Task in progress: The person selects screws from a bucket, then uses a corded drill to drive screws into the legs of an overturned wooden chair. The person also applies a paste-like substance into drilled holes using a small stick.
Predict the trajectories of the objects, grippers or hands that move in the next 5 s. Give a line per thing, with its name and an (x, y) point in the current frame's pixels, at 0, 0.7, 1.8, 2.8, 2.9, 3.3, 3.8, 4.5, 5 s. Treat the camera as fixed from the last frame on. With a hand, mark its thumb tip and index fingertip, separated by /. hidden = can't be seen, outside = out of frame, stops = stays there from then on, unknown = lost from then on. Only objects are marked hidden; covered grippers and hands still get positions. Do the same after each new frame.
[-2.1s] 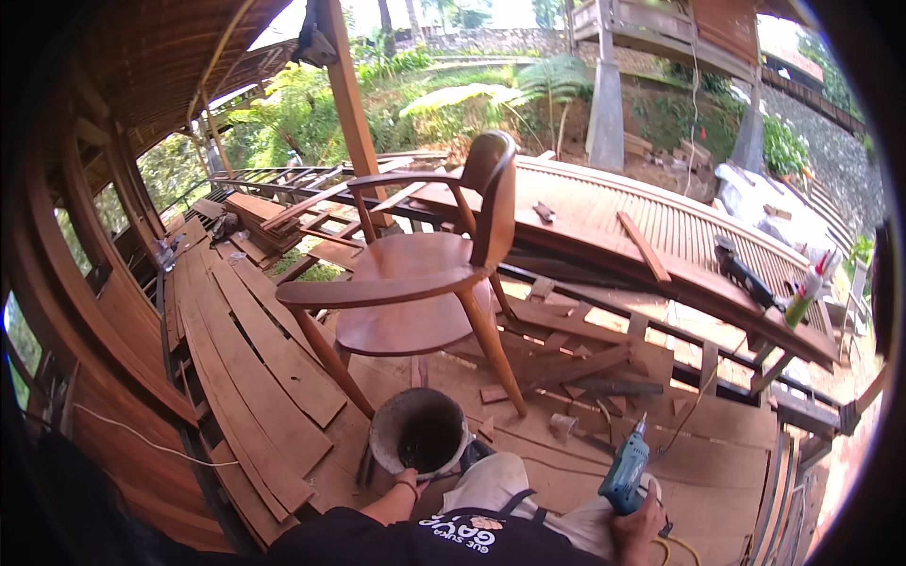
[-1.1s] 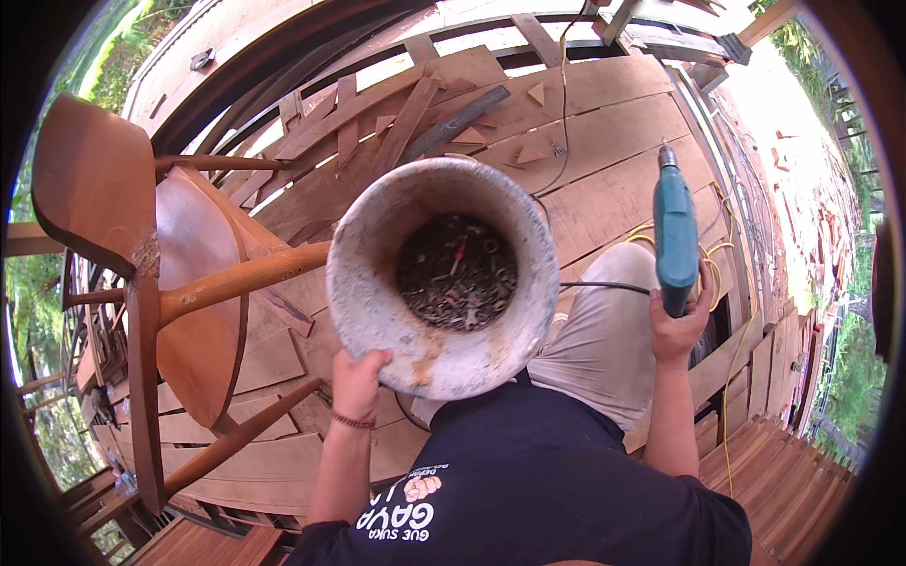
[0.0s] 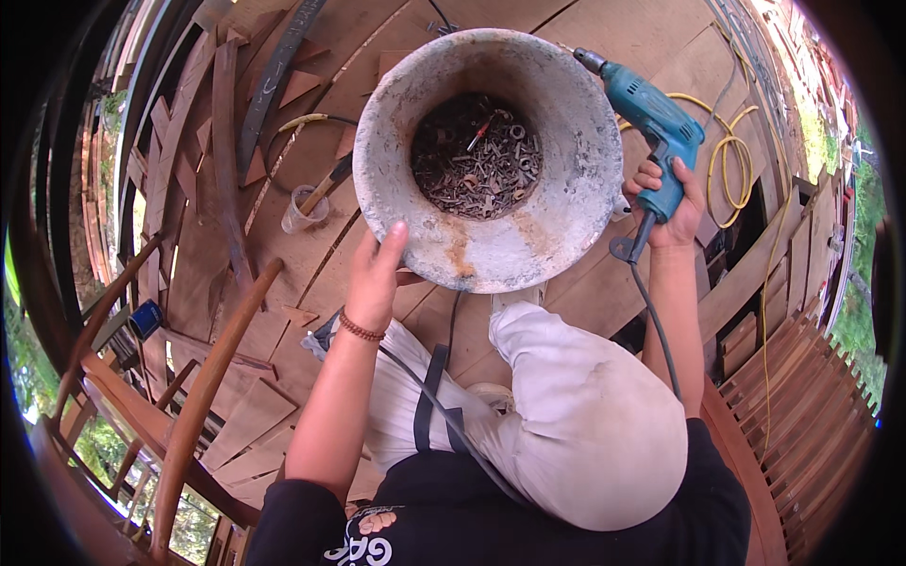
teal corded drill: (655, 125) (634, 157) (634, 157) (634, 157) hidden hidden hidden hidden hidden
left hand: (392, 220)/(407, 218) (449, 487)/(460, 470) (329, 169)/(332, 153) (381, 319)/(376, 312) stops
right hand: (681, 162)/(659, 155) (721, 262)/(698, 226) (622, 324)/(606, 307) (509, 150)/(497, 146) (490, 135)/(467, 129) (465, 138)/(471, 142) (519, 185)/(526, 185) (542, 186)/(545, 188) (471, 140)/(478, 143)

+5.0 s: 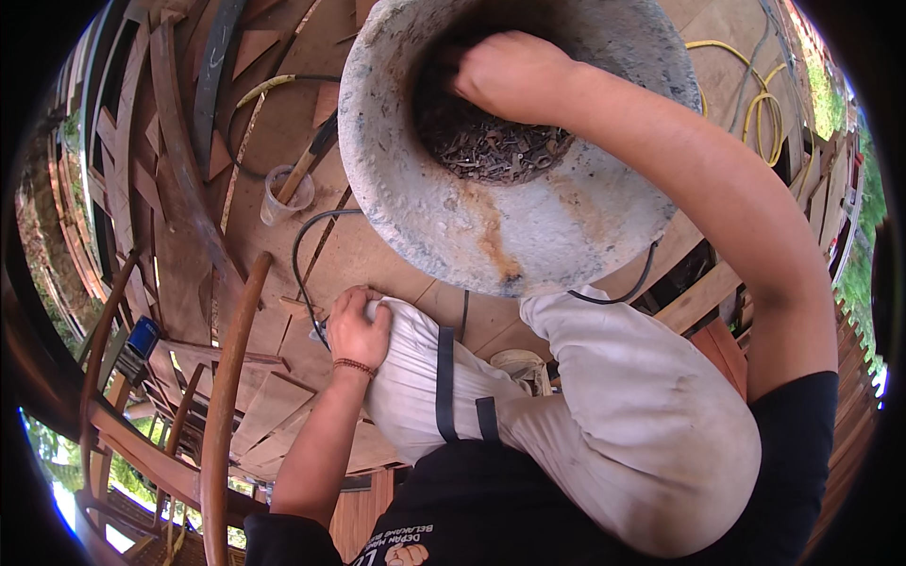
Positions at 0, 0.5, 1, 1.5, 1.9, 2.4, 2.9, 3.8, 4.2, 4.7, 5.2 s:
left hand: (381, 306)/(376, 299) (380, 305)/(375, 300) (383, 305)/(378, 299) (381, 306)/(375, 300) (381, 306)/(376, 299) (382, 306)/(376, 300) (382, 306)/(377, 300) (380, 306)/(376, 300) (376, 306)/(372, 300) (375, 209)/(371, 207) (737, 199)/(633, 172)
right hand: (476, 88)/(484, 91) (514, 128)/(525, 128) (530, 79)/(523, 77) (492, 83)/(500, 91) (519, 135)/(522, 133) (564, 201)/(557, 196) (526, 48)/(524, 51) (507, 66)/(507, 71) (510, 127)/(508, 126) (682, 470)/(713, 405) (711, 365)/(703, 327)

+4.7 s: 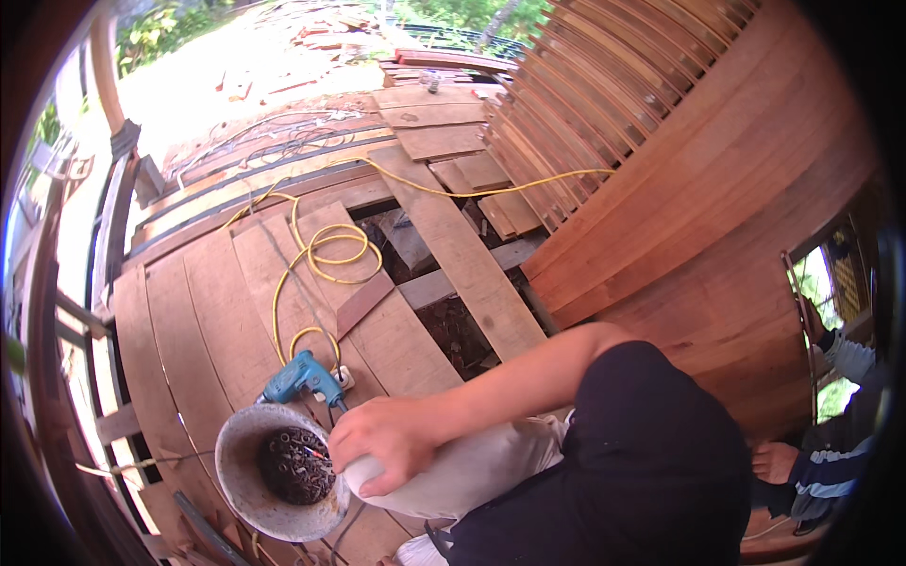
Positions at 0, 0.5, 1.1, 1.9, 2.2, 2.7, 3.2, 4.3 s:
left hand: (361, 539)/(366, 540) (255, 475)/(270, 483) (316, 330)/(324, 361) (578, 297)/(563, 312) (573, 390)/(557, 400) (594, 409)/(575, 416) (603, 422)/(581, 427) (488, 508)/(472, 501)
right hand: (375, 493)/(345, 470) (359, 448)/(355, 440) (592, 502)/(584, 498) outside outside (668, 519)/(657, 522) outside (637, 559)/(631, 560)

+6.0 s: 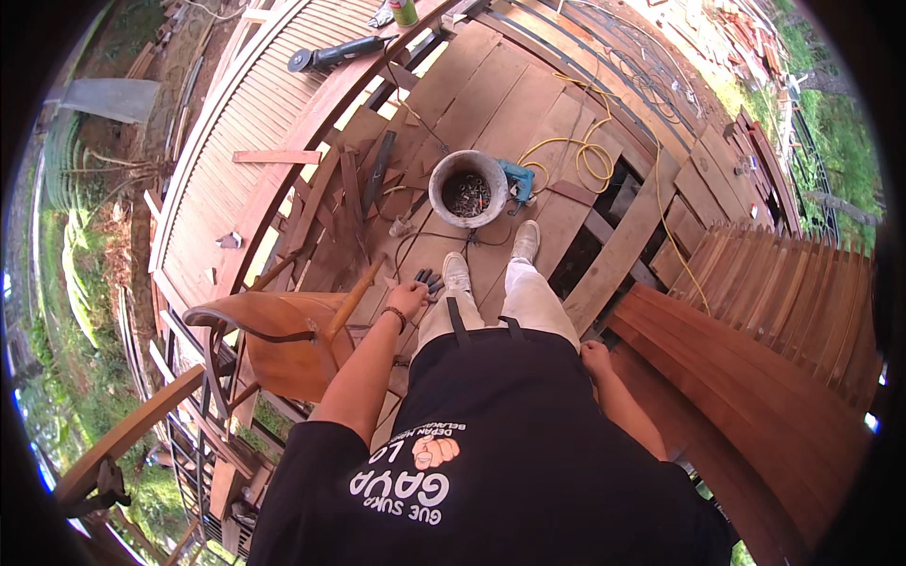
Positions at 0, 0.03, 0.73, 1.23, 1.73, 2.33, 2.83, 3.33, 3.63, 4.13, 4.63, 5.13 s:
left hand: (425, 287)/(427, 291) (426, 293)/(429, 296) (451, 232)/(453, 232) (471, 248)/(475, 237) stops
right hand: (581, 343)/(581, 346) (586, 336)/(585, 341) (484, 182)/(483, 183) (478, 183)/(474, 185) (468, 184)/(469, 185) (480, 188)/(480, 189) (484, 203)/(482, 200) (483, 192)/(483, 191) (479, 197)/(475, 202) (475, 203)/(477, 203) (457, 187)/(454, 189) (459, 175)/(453, 178)

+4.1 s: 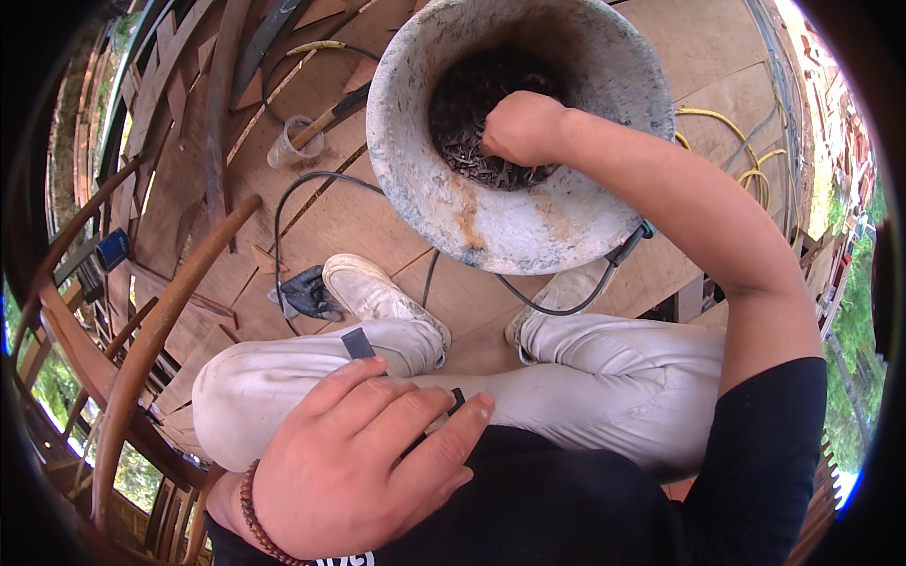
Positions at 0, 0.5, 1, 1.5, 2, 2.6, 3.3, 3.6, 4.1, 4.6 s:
grey bucket of screws: (518, 130) (518, 130) (518, 130) (518, 130) (518, 130) (518, 130) (518, 130) (518, 130) (524, 119) (494, 98)
left hand: (455, 476)/(479, 408) (455, 476)/(486, 408) (455, 475)/(488, 408) (456, 475)/(491, 403) (450, 471)/(479, 396) (437, 467)/(458, 391) (435, 472)/(452, 397) (312, 345)/(317, 248) (364, 85)/(350, 111) (315, 80)/(296, 111)
right hand: (509, 149)/(511, 151) (483, 92)/(468, 95) (509, 59)/(478, 59) (515, 64)/(502, 67) (517, 91)/(494, 88) (535, 93)/(538, 91) (490, 90)/(491, 82) (559, 62)/(543, 30) (665, 87)/(666, 86) (665, 83)/(658, 65)

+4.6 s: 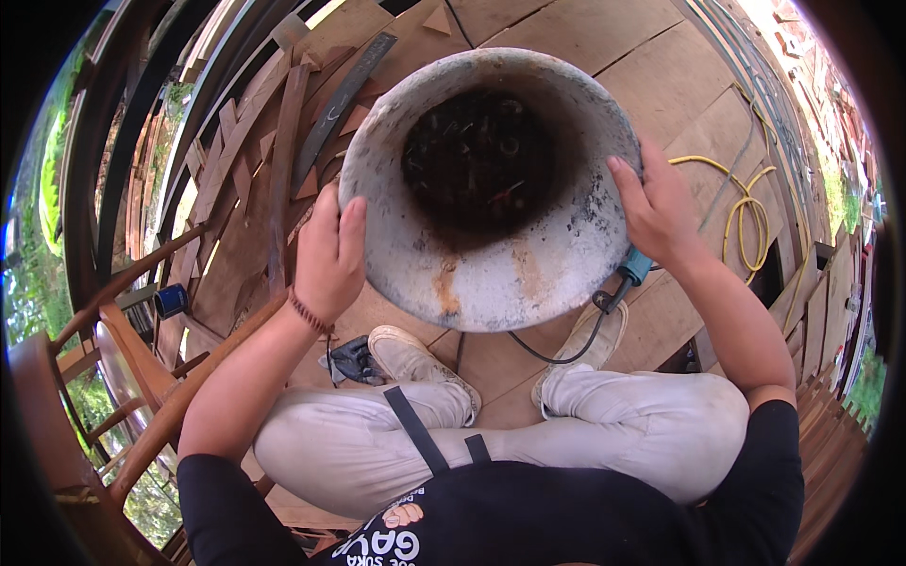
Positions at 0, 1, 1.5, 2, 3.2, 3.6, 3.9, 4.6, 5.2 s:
grey bucket of screws: (490, 188) (510, 178) (510, 179) (511, 177) (514, 173) (513, 174) (510, 174) stops
small dark screw: hidden hidden hidden hidden hidden hidden (525, 191) (513, 183) (413, 115)
left hand: (366, 181)/(353, 201) (405, 139)/(397, 164) (405, 139)/(401, 163) (409, 140)/(406, 163) (417, 130)/(413, 143) (417, 130)/(411, 152) (416, 132)/(407, 159) (444, 137)/(435, 110) (399, 103)/(405, 101)
right hand: (613, 148)/(610, 134) (599, 125)/(594, 121) (599, 122)/(595, 120) (605, 118)/(608, 100) (546, 179)/(537, 177) (547, 177)/(541, 175) (537, 191)/(535, 188) (531, 186)/(524, 178) (500, 83)/(501, 75)

